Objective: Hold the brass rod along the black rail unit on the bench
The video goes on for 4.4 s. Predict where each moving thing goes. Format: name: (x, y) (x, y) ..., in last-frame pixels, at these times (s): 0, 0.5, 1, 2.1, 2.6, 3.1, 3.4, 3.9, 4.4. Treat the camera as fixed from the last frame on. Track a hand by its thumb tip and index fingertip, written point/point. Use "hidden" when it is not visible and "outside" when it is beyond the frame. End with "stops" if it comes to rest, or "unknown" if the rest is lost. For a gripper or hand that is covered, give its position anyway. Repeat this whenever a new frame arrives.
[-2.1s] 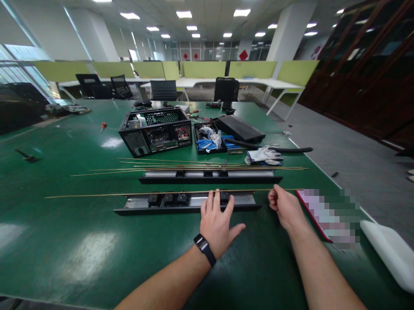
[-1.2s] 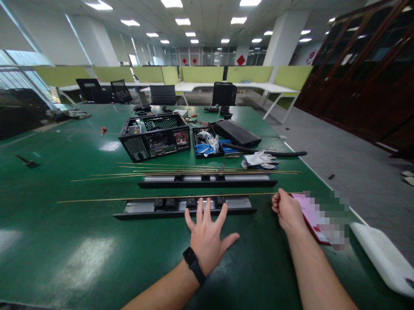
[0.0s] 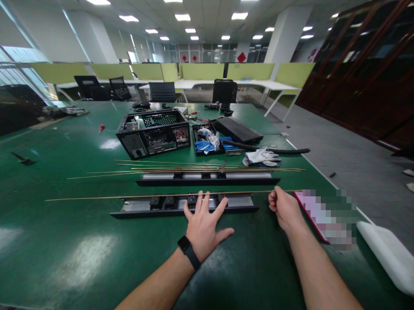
long thin brass rod: (176, 195) (166, 195) (182, 194) (163, 195) (159, 196) (177, 195) (170, 195) (167, 195) (180, 195)
right hand: (271, 185)/(272, 195) (258, 185)/(259, 197) (277, 185)/(279, 194) (258, 184)/(258, 197) (255, 185)/(253, 196) (277, 185)/(279, 193) (267, 184)/(267, 194) (264, 184)/(266, 194) (277, 185)/(281, 193)

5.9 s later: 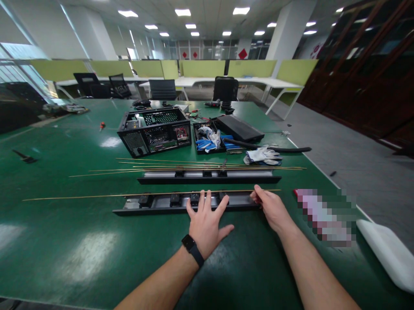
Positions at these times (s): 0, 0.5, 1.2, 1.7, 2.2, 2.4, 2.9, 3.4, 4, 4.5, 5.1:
long thin brass rod: (158, 194) (183, 192) (160, 194) (176, 193) (188, 192) (183, 193) (164, 194) (164, 193) (180, 192) (173, 193) (165, 194)
right hand: (255, 184)/(252, 196) (280, 183)/(281, 191) (256, 184)/(253, 195) (273, 182)/(274, 191) (284, 183)/(286, 190) (278, 183)/(280, 192) (258, 183)/(257, 195) (259, 183)/(258, 194) (278, 185)/(280, 192) (270, 185)/(270, 194) (259, 184)/(258, 196)

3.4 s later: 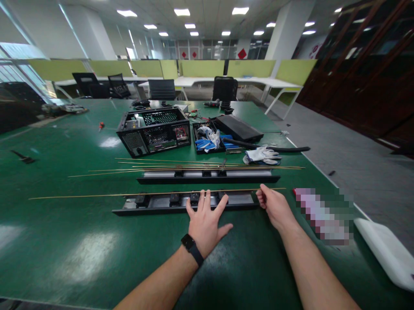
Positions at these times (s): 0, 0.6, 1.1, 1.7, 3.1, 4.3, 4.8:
long thin brass rod: (163, 193) (180, 192) (173, 193) (164, 194) (173, 193) (163, 193) (183, 191)
right hand: (258, 182)/(257, 193) (277, 184)/(279, 191) (268, 185)/(268, 193) (257, 183)/(257, 195) (269, 183)/(270, 193) (258, 182)/(258, 193) (281, 185)/(280, 190)

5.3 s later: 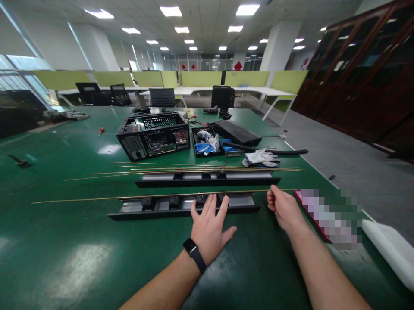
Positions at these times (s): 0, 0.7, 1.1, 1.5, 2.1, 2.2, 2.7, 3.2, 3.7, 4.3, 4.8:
long thin brass rod: (169, 195) (156, 196) (168, 196) (183, 195) (177, 196) (172, 196) (163, 195) (178, 195) stops
right hand: (269, 184)/(269, 194) (255, 184)/(253, 198) (269, 184)/(271, 194) (284, 185)/(287, 192) (277, 185)/(280, 194) (271, 185)/(274, 194) (262, 184)/(264, 195) (278, 186)/(280, 193) stops

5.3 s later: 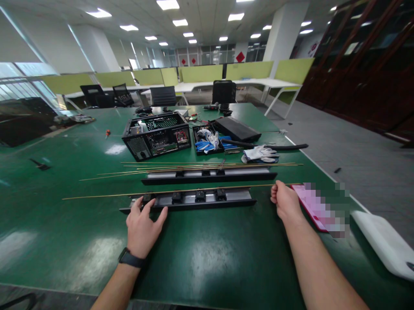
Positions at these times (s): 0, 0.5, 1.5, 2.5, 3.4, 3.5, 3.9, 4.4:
left hand: (164, 207)/(155, 199) (167, 210)/(159, 201) (229, 216)/(213, 192) (227, 213)/(212, 192) (236, 224)/(230, 198) (237, 224)/(230, 197) (239, 218)/(230, 191) (240, 218)/(229, 191)

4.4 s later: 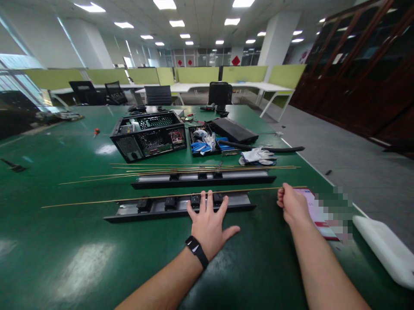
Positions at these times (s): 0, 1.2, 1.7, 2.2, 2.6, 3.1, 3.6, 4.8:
long thin brass rod: (180, 195) (171, 196) (181, 196) (181, 195) (161, 197) (155, 198) (178, 195) (154, 198)
right hand: (280, 184)/(282, 190) (271, 182)/(273, 191) (280, 182)/(282, 189) (278, 184)/(279, 190) (257, 183)/(259, 195) (252, 183)/(252, 197) (278, 182)/(280, 189) (252, 183)/(253, 196)

